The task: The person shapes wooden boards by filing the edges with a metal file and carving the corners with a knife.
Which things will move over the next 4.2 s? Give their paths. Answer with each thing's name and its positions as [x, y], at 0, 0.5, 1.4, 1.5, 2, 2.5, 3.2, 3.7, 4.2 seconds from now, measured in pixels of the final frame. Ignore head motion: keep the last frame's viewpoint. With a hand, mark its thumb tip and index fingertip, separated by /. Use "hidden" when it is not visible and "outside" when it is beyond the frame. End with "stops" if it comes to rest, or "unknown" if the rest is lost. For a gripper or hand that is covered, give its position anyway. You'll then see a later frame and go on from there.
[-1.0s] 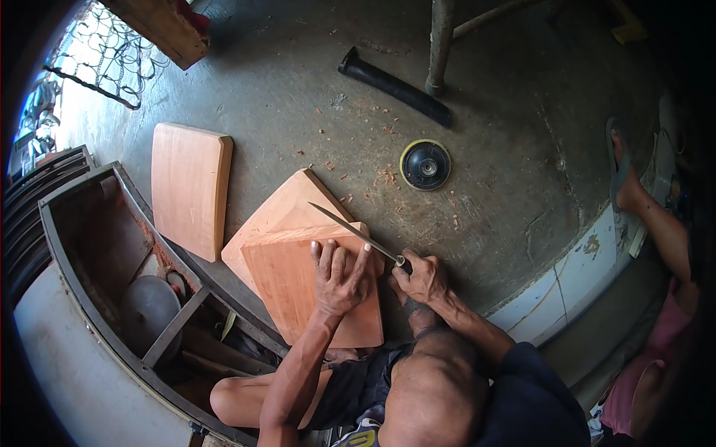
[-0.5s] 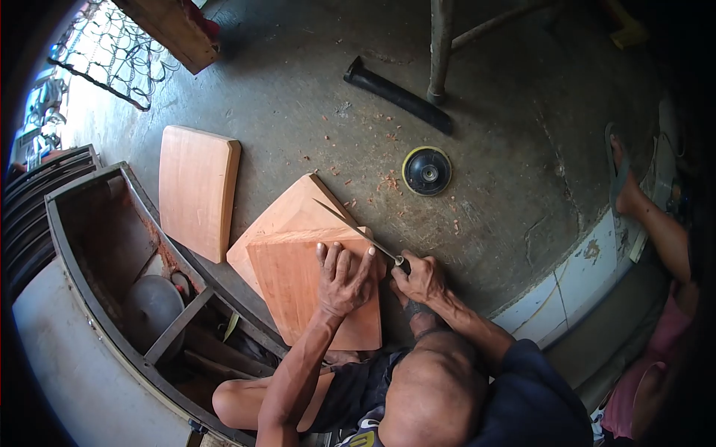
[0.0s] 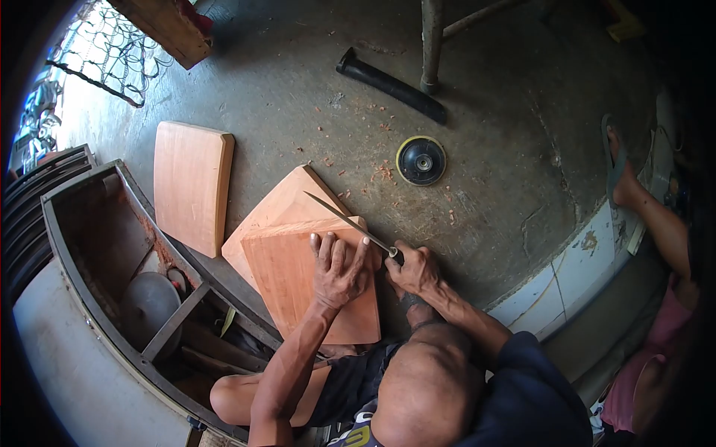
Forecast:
long knife with black handle: [358, 228] [342, 205] [427, 214] [422, 210] [388, 184] [380, 176] [384, 176] [383, 173] [382, 179]
left hand: [361, 269]/[367, 243] [359, 268]/[366, 239] [378, 243]/[352, 212] [376, 247]/[356, 216] [356, 237]/[347, 215] [357, 235]/[349, 215] [361, 236]/[349, 216] stops
right hand: [386, 260]/[394, 250] [369, 233]/[378, 225] [431, 254]/[440, 254] [423, 254]/[431, 254] [375, 227]/[375, 225] [364, 222]/[368, 224] [367, 221]/[373, 224] stops

